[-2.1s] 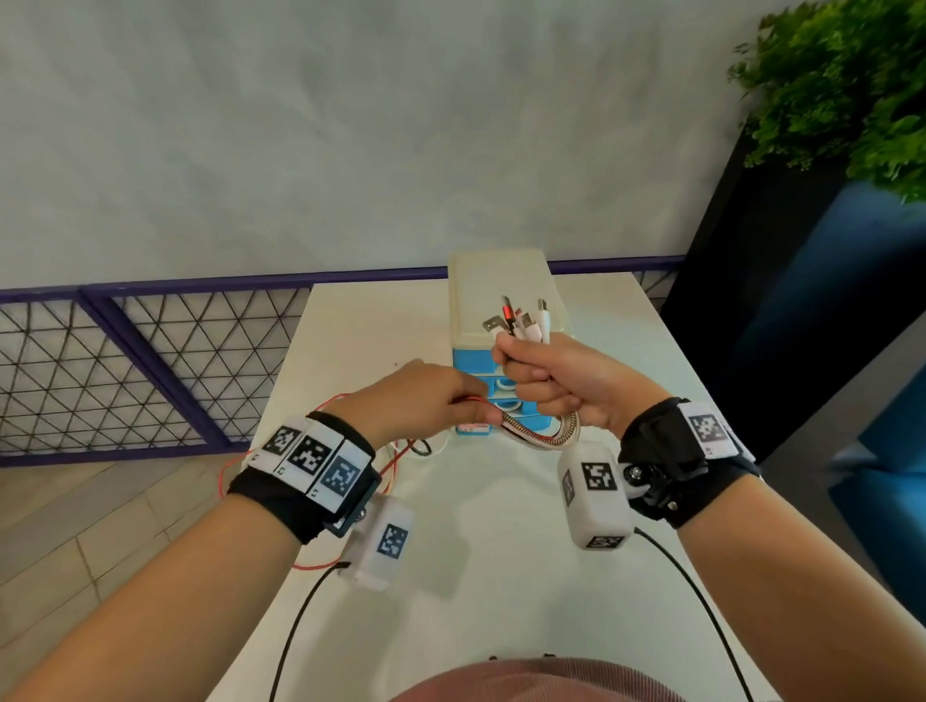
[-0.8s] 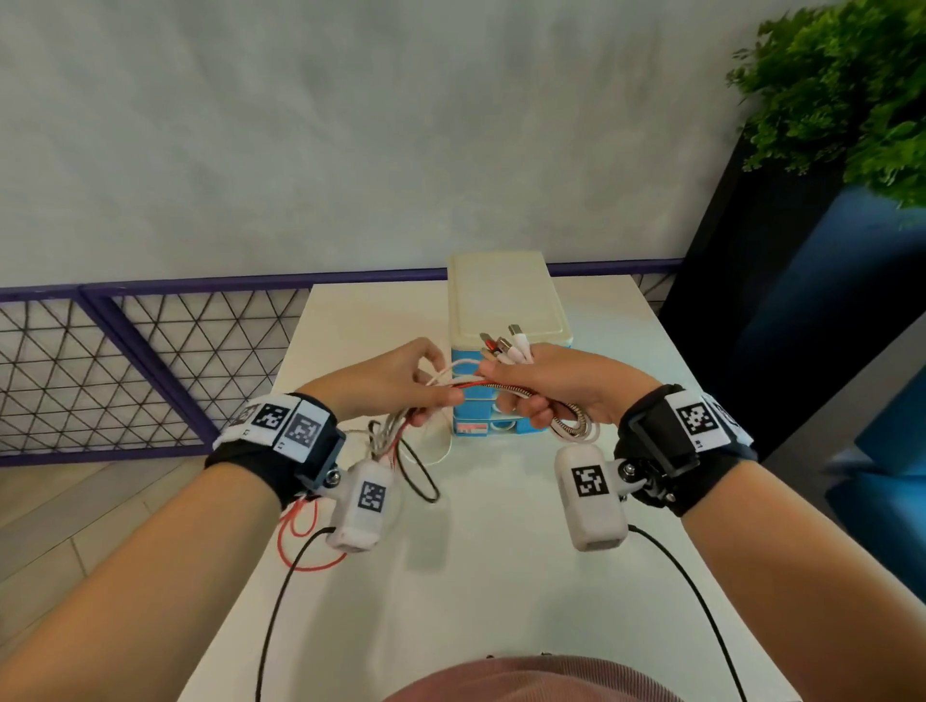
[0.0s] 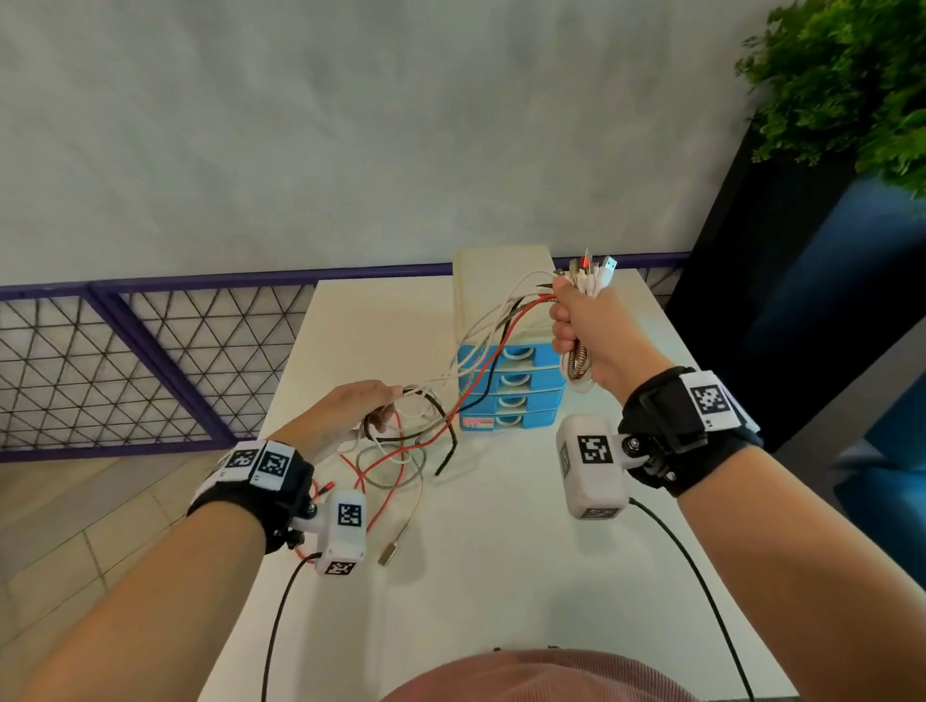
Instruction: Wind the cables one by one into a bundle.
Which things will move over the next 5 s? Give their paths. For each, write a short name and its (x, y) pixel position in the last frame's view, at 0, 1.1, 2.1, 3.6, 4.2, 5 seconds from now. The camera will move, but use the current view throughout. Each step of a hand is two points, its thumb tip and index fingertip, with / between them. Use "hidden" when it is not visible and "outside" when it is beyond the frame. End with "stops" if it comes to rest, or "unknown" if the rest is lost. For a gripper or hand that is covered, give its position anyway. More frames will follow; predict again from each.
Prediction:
bunch of red, white and black charging cables: (485, 355) (485, 374) (501, 353) (509, 381) (502, 379) (496, 380)
left hand: (405, 391)/(392, 413) (396, 388)/(411, 377) (492, 309)/(492, 342) (479, 344)/(464, 356) (472, 349)/(483, 357) (442, 321)/(444, 327)
right hand: (556, 279)/(564, 294) (562, 304)/(568, 323) (524, 313)/(512, 328) (543, 286)/(529, 306) (533, 281)/(525, 308) (517, 308)/(528, 328)

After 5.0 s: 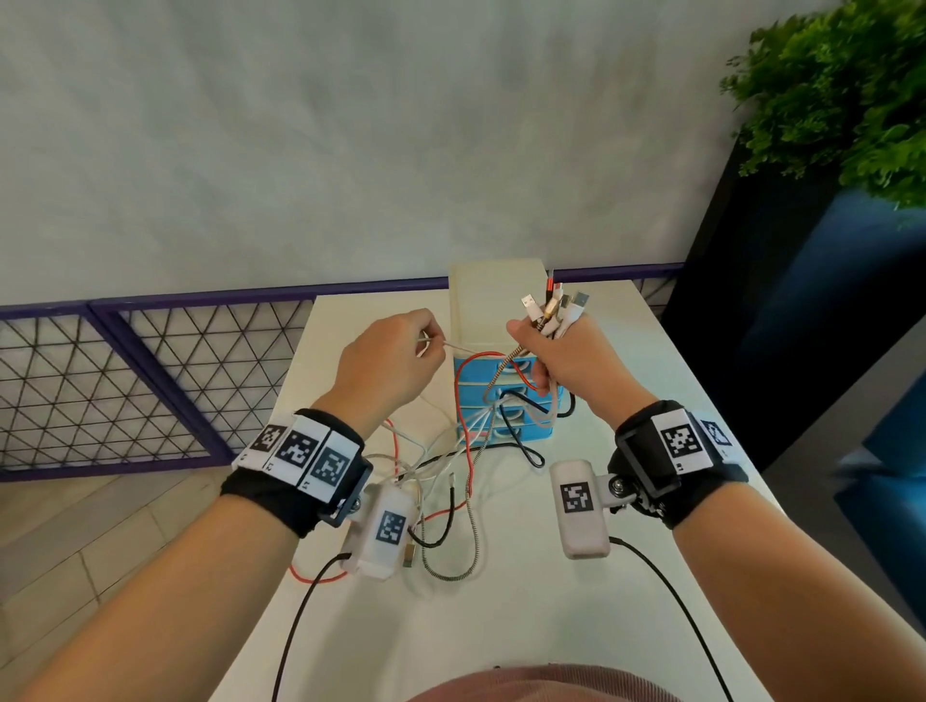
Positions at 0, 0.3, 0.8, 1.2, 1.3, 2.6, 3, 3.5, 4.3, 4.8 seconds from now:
bunch of red, white and black charging cables: (492, 394) (491, 396) (499, 400) (502, 425) (499, 424) (500, 408) (495, 411) (510, 426) (490, 415) (516, 391)
left hand: (437, 336)/(440, 342) (431, 328)/(435, 334) (412, 326)/(418, 330) (345, 382)/(350, 379) (378, 369)/(375, 352) (436, 533)/(430, 524) (410, 563)/(399, 460) (378, 427)/(371, 449) (411, 388)/(413, 384) (551, 374)/(540, 414)
right hand: (511, 322)/(522, 343) (511, 321)/(508, 335) (515, 301)/(508, 335) (545, 281)/(547, 328) (536, 283)/(532, 328) (576, 219)/(568, 253) (607, 202)/(598, 236) (585, 235)/(583, 268) (531, 254)/(532, 288) (528, 269)/(511, 278)

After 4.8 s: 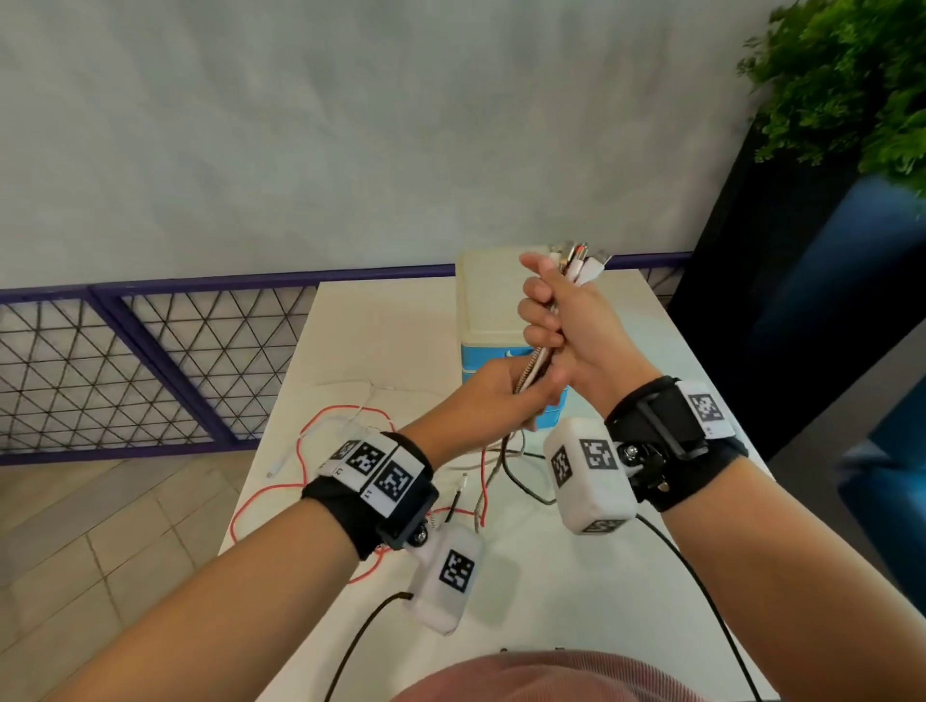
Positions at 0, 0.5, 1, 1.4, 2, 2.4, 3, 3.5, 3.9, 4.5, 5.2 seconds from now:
bunch of red, white and black charging cables: (528, 379) (546, 364) (535, 408) (532, 407) (524, 390) (531, 402) (516, 396) (500, 364) (485, 356) (520, 380) (519, 377)
left hand: (564, 362)/(552, 403) (556, 360)/(560, 401) (561, 380)/(550, 433) (516, 407)/(486, 443) (491, 355)/(480, 382) (501, 356)/(492, 370) (521, 378)/(490, 401) (486, 348)/(462, 385) (466, 344)/(461, 390) (504, 379)/(496, 374) (521, 419)/(508, 439)
right hand: (542, 255)/(524, 264) (550, 241)/(522, 274) (532, 275)/(501, 294) (546, 285)/(535, 298) (553, 290)/(517, 271) (536, 303)/(496, 310) (490, 328)/(474, 367) (505, 341)/(491, 369) (502, 342)/(504, 368) (515, 306)/(499, 346) (569, 253)/(560, 279)

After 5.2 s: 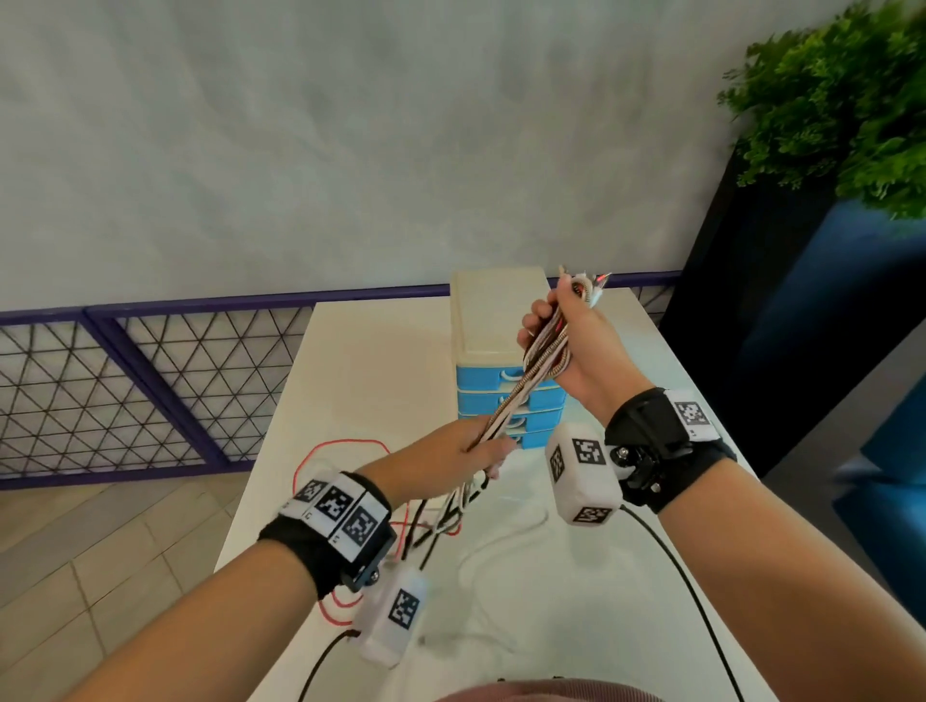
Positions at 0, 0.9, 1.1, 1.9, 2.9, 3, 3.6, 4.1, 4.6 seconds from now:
bunch of red, white and black charging cables: (514, 398) (488, 378) (486, 376) (490, 384) (493, 388) (489, 392) (501, 389) stops
left hand: (516, 440)/(503, 460) (435, 416)/(436, 425) (439, 397)/(433, 423) (430, 414)/(432, 414) (419, 444)/(417, 456) (412, 448)/(409, 459) (454, 437)/(453, 455) (439, 463)/(436, 418) (418, 476)/(419, 483)
right hand: (560, 276)/(551, 301) (612, 247)/(604, 280) (592, 252)/(583, 284) (595, 255)/(591, 279) (616, 246)/(609, 268) (600, 256)/(597, 275) (612, 256)/(606, 274) (598, 260)/(595, 278) (639, 245)/(630, 267)

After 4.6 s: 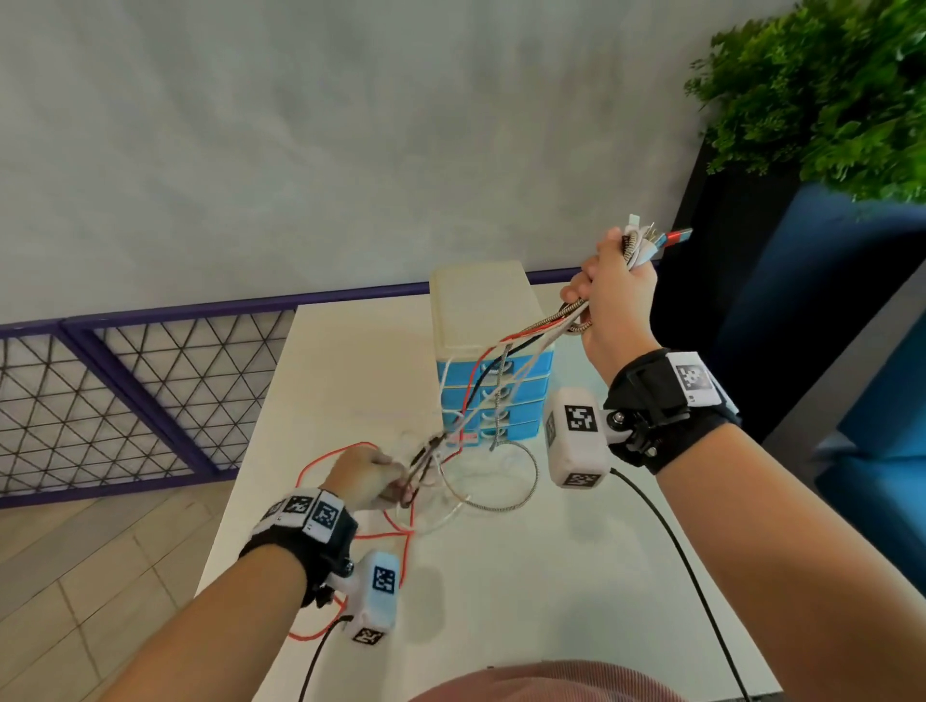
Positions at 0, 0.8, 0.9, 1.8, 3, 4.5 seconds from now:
bunch of red, white and black charging cables: (485, 379) (489, 376) (493, 377) (493, 385) (491, 370) (528, 396)
left hand: (403, 472)/(404, 479) (469, 481)/(470, 478) (446, 470)/(445, 485) (367, 475)/(370, 475) (476, 295)/(533, 333) (484, 399)/(474, 413)
right hand: (608, 234)/(600, 256) (579, 234)/(574, 253) (597, 229)/(591, 247) (594, 228)/(588, 245) (485, 256)/(477, 282) (500, 300)/(495, 321)

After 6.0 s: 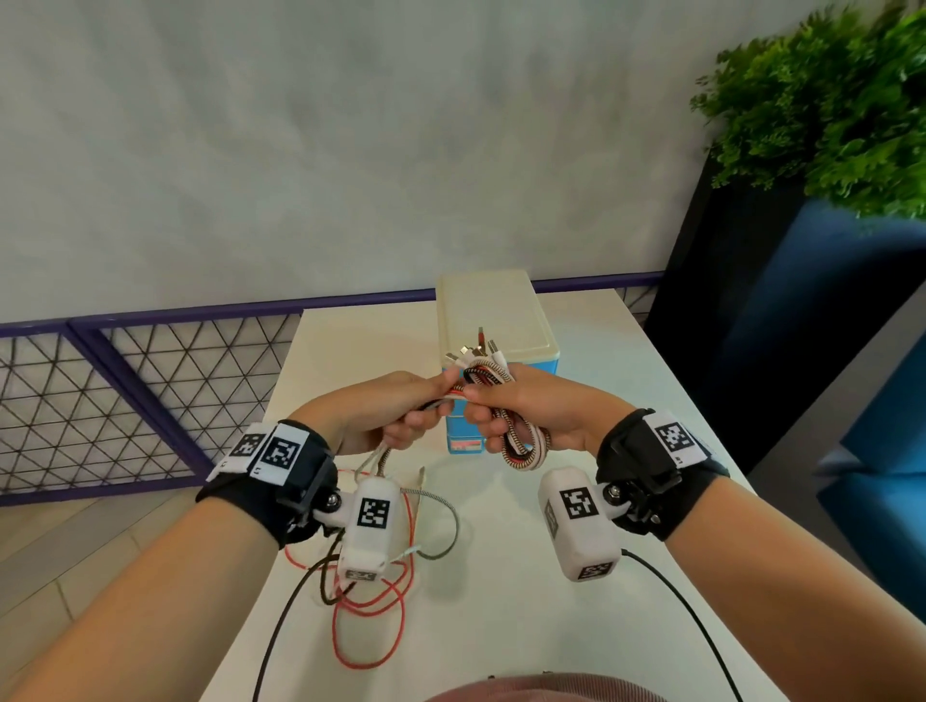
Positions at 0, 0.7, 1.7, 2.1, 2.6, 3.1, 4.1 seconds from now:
bunch of red, white and black charging cables: (499, 410) (502, 414) (513, 397) (517, 415) (498, 402) (496, 394) (507, 394)
left hand: (462, 362)/(444, 409) (501, 381)/(505, 394) (529, 426)/(516, 471) (518, 462)/(514, 476) (443, 489)/(436, 498) (380, 495)/(399, 481) (515, 414)/(522, 438)
right hand: (461, 390)/(458, 395) (480, 333)/(460, 381) (491, 330)/(490, 343) (503, 315)/(511, 336) (531, 269)/(533, 289) (558, 255)/(566, 275) (501, 280)/(513, 308)

